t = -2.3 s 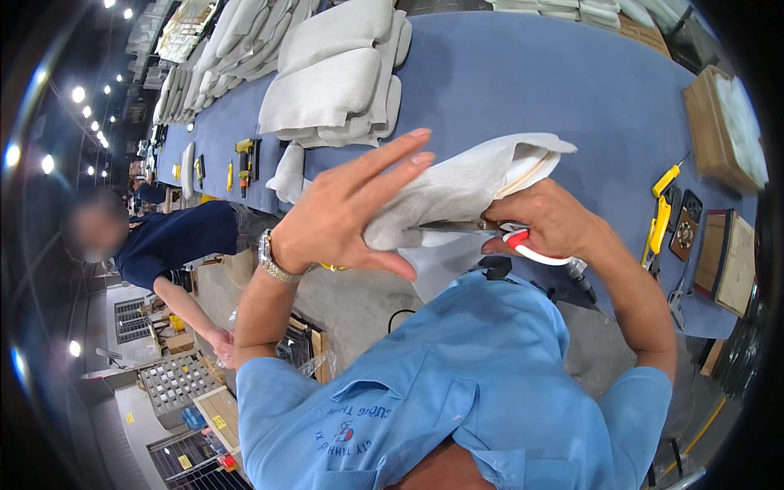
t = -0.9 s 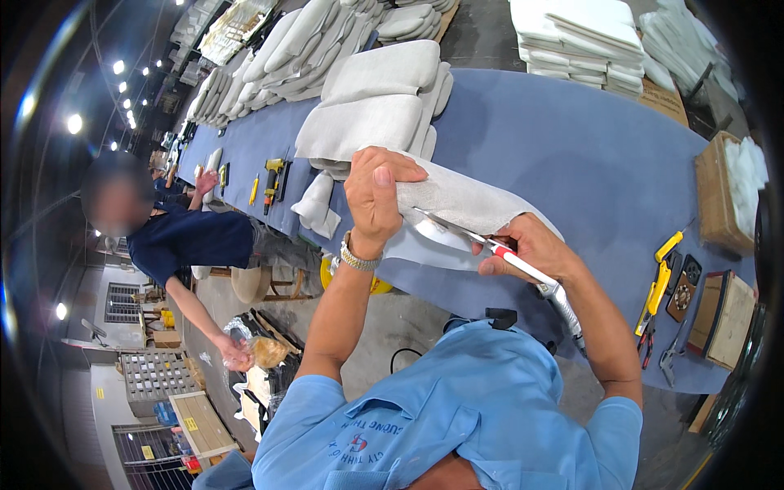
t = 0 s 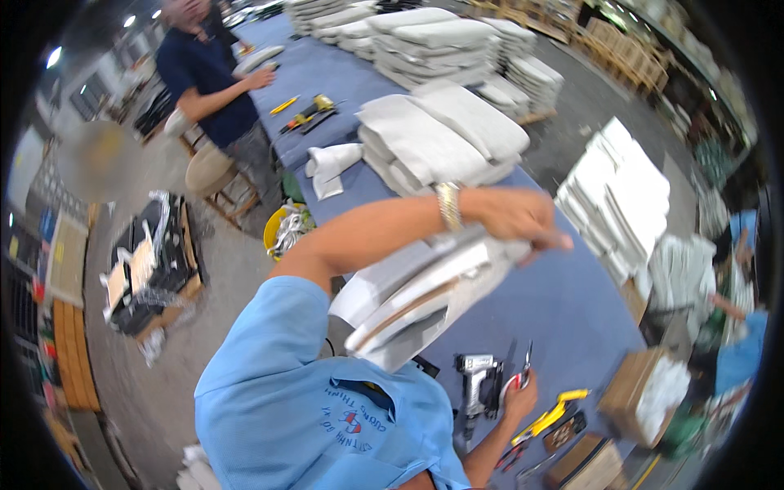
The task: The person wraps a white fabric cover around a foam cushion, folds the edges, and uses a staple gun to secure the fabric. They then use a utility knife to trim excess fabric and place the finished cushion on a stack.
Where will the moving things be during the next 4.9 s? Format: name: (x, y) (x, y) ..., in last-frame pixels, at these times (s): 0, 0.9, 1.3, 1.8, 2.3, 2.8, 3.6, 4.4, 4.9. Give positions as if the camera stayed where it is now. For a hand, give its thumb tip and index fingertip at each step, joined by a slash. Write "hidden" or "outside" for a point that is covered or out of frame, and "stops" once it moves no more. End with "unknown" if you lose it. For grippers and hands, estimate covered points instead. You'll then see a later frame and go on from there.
light grey fabric-covered cushion: (429, 292) (428, 333) (421, 325) (421, 321) (428, 315) (433, 313) (437, 312) (440, 311) (444, 310)
silver pneumatic staple gun: (477, 383) (477, 383) (477, 383) (477, 383) (475, 373) (500, 380) (504, 366) (516, 355) (522, 360)
left hand: (565, 249)/(516, 260) (521, 325)/(527, 316) (479, 358)/(506, 331) (472, 353)/(498, 326) (473, 345)/(495, 328) (469, 344)/(492, 330) (471, 342)/(490, 330) (467, 333)/(504, 312) (470, 330)/(502, 316)
right hand: (515, 377)/(531, 369) (505, 339)/(503, 346) (494, 347)/(494, 346) (481, 346)/(480, 346) (457, 381)/(485, 370) (474, 379)/(500, 366) (473, 374)/(497, 357) (479, 361)/(502, 344) (479, 361)/(505, 346)

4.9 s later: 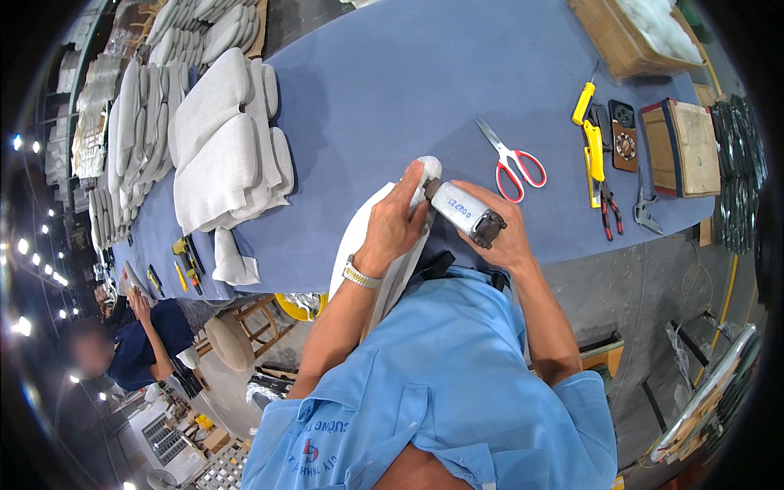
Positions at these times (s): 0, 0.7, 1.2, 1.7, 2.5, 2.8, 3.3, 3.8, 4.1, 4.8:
light grey fabric-covered cushion: (377, 235) (376, 245) (394, 257) (385, 304) (384, 298) (380, 293) (366, 301) (251, 266) (249, 269) (272, 226)
silver pneumatic staple gun: (466, 212) (471, 206) (498, 239) (478, 255) stops
small white fabric scrap: hidden hidden hidden hidden hidden (500, 201) (538, 196) stops
left hand: (420, 205)/(419, 162) (433, 206)/(426, 165) (462, 210)/(453, 179) (334, 314)/(363, 273) (438, 265)/(422, 203) (455, 235)/(448, 195) (464, 230)/(451, 228) (227, 256)/(241, 265) (318, 245)/(318, 260) (154, 124)/(229, 145)
right hand: (458, 223)/(457, 182) (468, 220)/(467, 184) (515, 251)/(496, 213) (512, 180)/(501, 161) (471, 210)/(477, 199) (491, 197)/(480, 208) (532, 189)/(509, 203) (434, 204)/(426, 170) (338, 248)/(313, 139) (406, 155)/(396, 126)

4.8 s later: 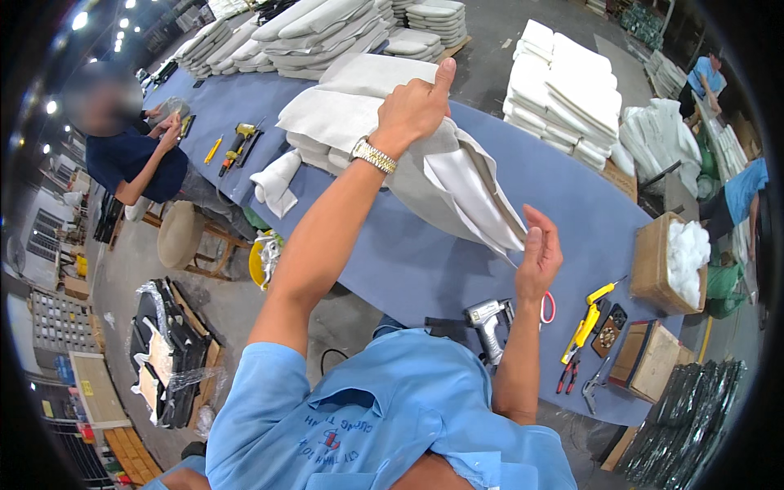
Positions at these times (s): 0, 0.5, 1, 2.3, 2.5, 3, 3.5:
light grey fabric-covered cushion: (451, 186) (467, 178) (488, 174) (487, 174) (485, 195) (444, 308) (449, 307)
left hand: (452, 64)/(442, 122) (489, 66)/(469, 109) (513, 150)/(497, 118) (430, 157)/(435, 158) (439, 131)/(439, 151) (448, 255)/(449, 254) (482, 265)/(481, 253)
right hand: (529, 227)/(528, 211) (484, 165)/(492, 160) (511, 143)/(513, 143) (540, 163)/(530, 168) (537, 169)/(530, 180) (484, 270)/(482, 285) (484, 277)/(475, 280)

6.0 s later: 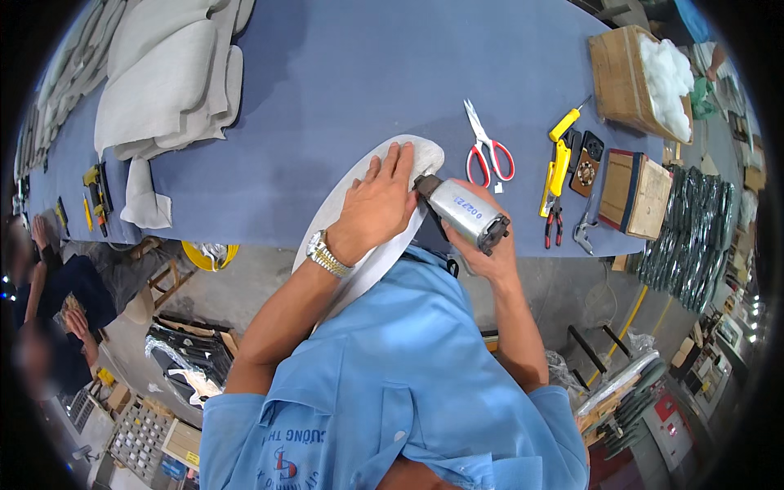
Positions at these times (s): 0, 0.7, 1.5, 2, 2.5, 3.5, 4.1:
light grey fabric-covered cushion: (365, 227) (361, 217) (365, 225) (360, 222) (372, 204) (355, 127) (360, 145)
left hand: (405, 197)/(403, 145) (407, 193)/(403, 136) (421, 190)/(396, 145) (291, 276)/(298, 273) (295, 236)/(290, 228) (309, 191)/(327, 178) (324, 192)/(344, 181)
right hand: (445, 228)/(452, 185) (446, 216)/(448, 171) (455, 219)/(456, 187) (491, 177)/(498, 173) (390, 172)/(337, 139) (445, 86)/(442, 63) (371, 189)/(387, 207)

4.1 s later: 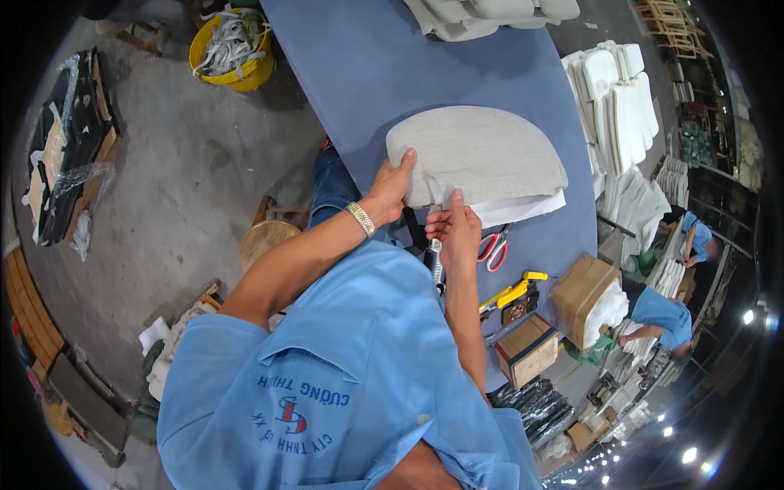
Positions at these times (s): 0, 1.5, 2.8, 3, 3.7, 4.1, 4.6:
light grey fabric-covered cushion: (478, 162) (492, 168) (501, 148) (502, 150) (498, 157) (496, 151) (497, 147)
left hand: (414, 148)/(411, 157) (426, 209)/(445, 185) (434, 193)/(440, 167) (433, 194)/(443, 172) (433, 201)/(443, 178) (440, 196)/(438, 169) (434, 184)/(442, 153)
right hand: (458, 189)/(441, 208) (462, 188)/(449, 213) (455, 174)/(448, 199) (458, 172)/(447, 198) (457, 180)/(452, 207) (456, 177)/(456, 205) (453, 173)/(449, 198)

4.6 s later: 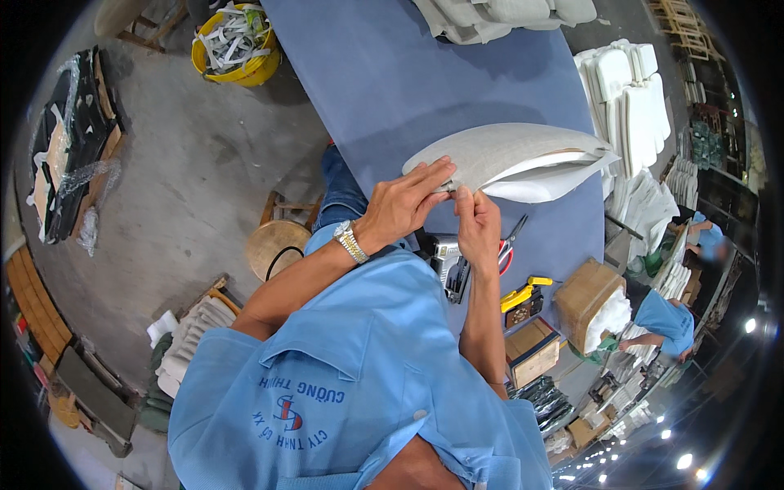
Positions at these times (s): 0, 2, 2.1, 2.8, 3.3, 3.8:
light grey fabric-covered cushion: (507, 160) (522, 172) (518, 171) (511, 171) stops
silver pneumatic staple gun: (450, 263) (460, 262) (470, 263) (486, 247) (485, 244) (481, 251)
left hand: (441, 196)/(450, 165) (443, 199)/(446, 154) (443, 203)/(445, 158) (442, 208)/(463, 164) (431, 220)/(462, 172) (429, 229)/(466, 184)
right hand: (461, 186)/(456, 210) (438, 274)/(469, 250) (447, 276)/(474, 254) (455, 256)/(474, 220) stops

